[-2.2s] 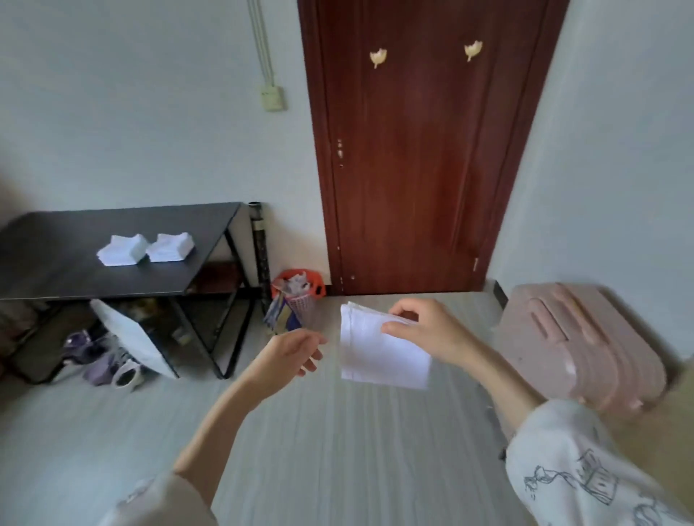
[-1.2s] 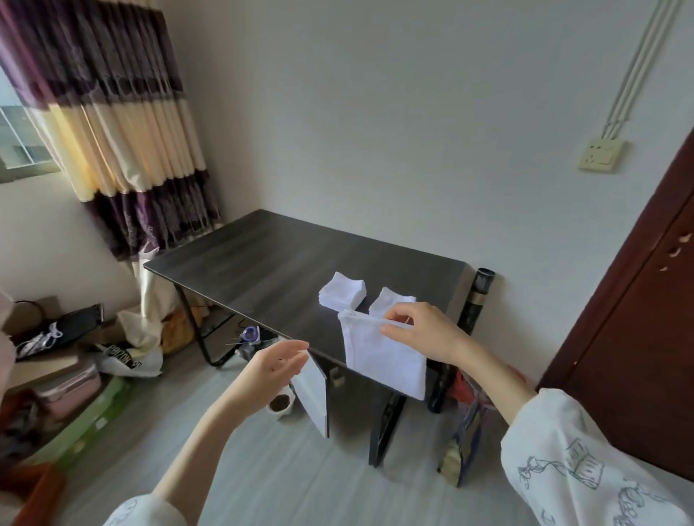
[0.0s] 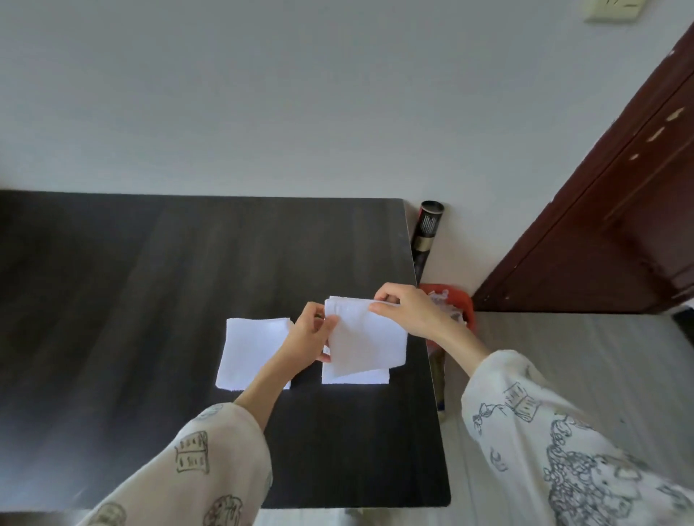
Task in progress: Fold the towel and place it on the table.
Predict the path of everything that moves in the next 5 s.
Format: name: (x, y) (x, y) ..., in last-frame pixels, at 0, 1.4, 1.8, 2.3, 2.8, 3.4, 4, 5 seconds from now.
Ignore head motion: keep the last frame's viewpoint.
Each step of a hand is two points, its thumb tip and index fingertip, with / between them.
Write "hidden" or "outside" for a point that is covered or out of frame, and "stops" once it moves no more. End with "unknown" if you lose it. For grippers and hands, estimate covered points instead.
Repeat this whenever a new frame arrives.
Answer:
plain white folded towel: (365, 336) (355, 347) (353, 345) (353, 345) hidden hidden hidden hidden
left hand: (333, 315)/(330, 317) (327, 326)/(323, 325) (324, 313)/(326, 308) (536, 431)/(541, 426) outside unknown
right hand: (368, 301)/(372, 305) (375, 313)/(373, 306) (404, 336)/(406, 325) (643, 521)/(634, 498) unknown

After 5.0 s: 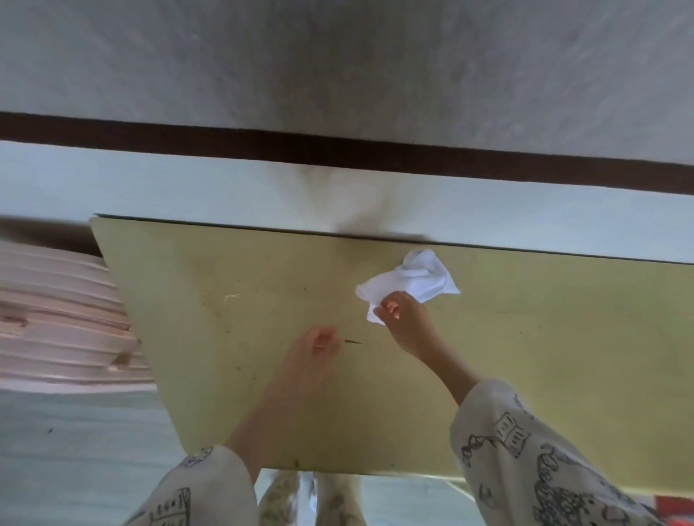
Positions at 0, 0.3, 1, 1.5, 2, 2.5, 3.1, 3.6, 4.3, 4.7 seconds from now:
white towel with small embroidery: (410, 282) (364, 341) (346, 247) (339, 381) (343, 362) (343, 361) (340, 360) (342, 361) (340, 356) (345, 359)
left hand: (339, 338)/(341, 335) (373, 311)/(373, 323) (242, 240)/(237, 240) (263, 387)/(264, 385) (280, 320)/(276, 320) (282, 319)/(279, 321) (300, 319)/(303, 317) (330, 321)/(328, 320) (317, 351)/(329, 334) (329, 366)/(333, 333)
right hand: (378, 305)/(379, 310) (374, 325)/(368, 325) (483, 238)/(474, 234) (427, 392)/(421, 391) (417, 339)/(413, 339) (416, 334)/(413, 333) (387, 334)/(386, 321) (371, 321)/(371, 325) (350, 346)/(351, 325) (357, 360)/(372, 329)

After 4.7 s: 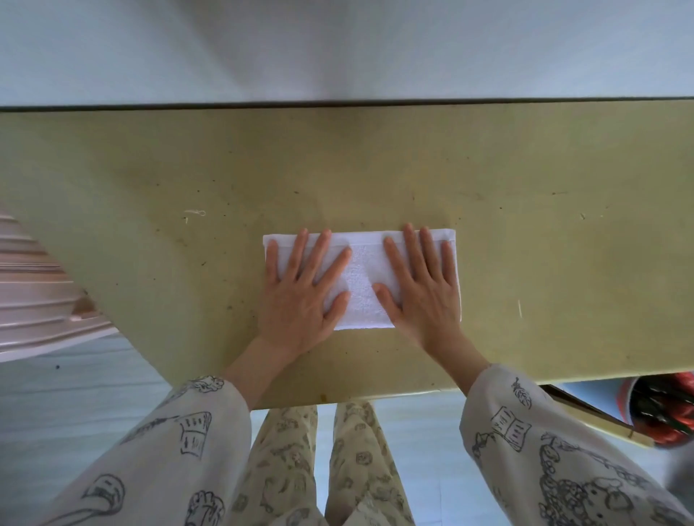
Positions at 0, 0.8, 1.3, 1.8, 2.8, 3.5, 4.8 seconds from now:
white towel with small embroidery: (361, 279) (360, 281) (360, 288) (407, 285) (411, 282) (424, 284) (415, 283)
left hand: (343, 290)/(341, 249) (282, 278)/(277, 283) (285, 284)/(281, 282) (412, 276)/(404, 258) (420, 278)/(433, 259) (386, 293)/(403, 258) (392, 320)/(393, 275)
right hand: (377, 278)/(390, 237) (351, 281)/(356, 244) (348, 292)/(355, 253) (470, 293)/(448, 283) (450, 292)/(443, 293) (467, 292)/(462, 293) (431, 311)/(438, 276)

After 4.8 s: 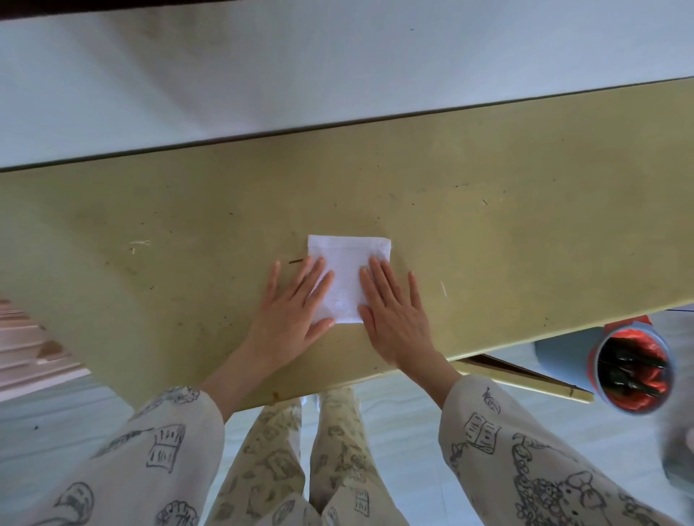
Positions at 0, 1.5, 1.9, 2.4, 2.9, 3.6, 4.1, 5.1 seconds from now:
white towel with small embroidery: (348, 279) (184, 375) hidden hidden hidden hidden hidden outside
left hand: (331, 315)/(328, 275) (99, 388)/(119, 388) unknown
right hand: (365, 301)/(370, 270) (209, 342)/(204, 361) unknown

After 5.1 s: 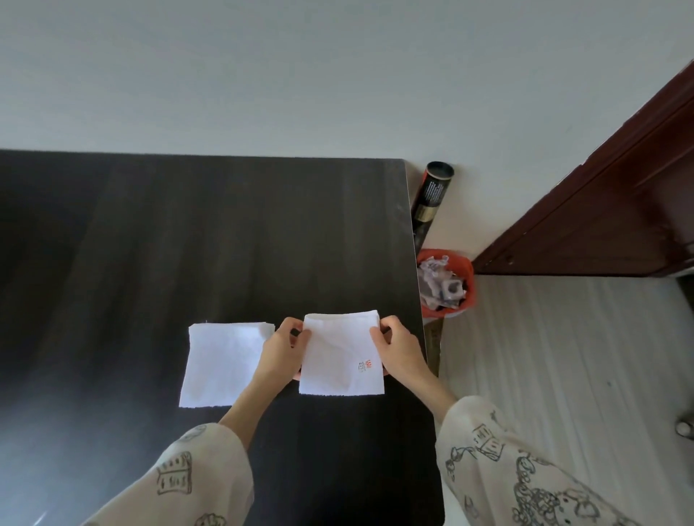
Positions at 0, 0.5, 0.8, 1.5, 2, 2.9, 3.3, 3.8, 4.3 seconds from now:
white towel with small embroidery: (342, 354) (342, 349) (342, 349) (342, 349) (342, 349) (342, 349) (337, 351) (324, 351) (326, 350)
stack of folded white towels: (222, 363) (222, 363) (222, 363) (222, 363) (222, 363) (222, 363) (240, 359) (250, 354) (246, 355)
stack of folded white towels: (346, 368) (346, 368) (346, 368) (346, 368) (346, 368) (346, 368) (340, 355) (325, 355) (326, 356)
left hand: (306, 327)/(304, 327) (332, 358)/(336, 323) (336, 346)/(329, 313) (278, 344)/(289, 312) (229, 356)/(230, 327) (186, 344)/(186, 332) (202, 342)/(220, 341) (212, 327)/(223, 331) (201, 393)/(220, 387)
right hand: (372, 325)/(375, 324) (346, 357)/(354, 329) (348, 348)/(358, 321) (316, 342)/(317, 320) (243, 370)/(258, 332) (362, 316)/(366, 311) (367, 328)/(365, 330) (354, 331)/(345, 338) (358, 382)/(360, 399)

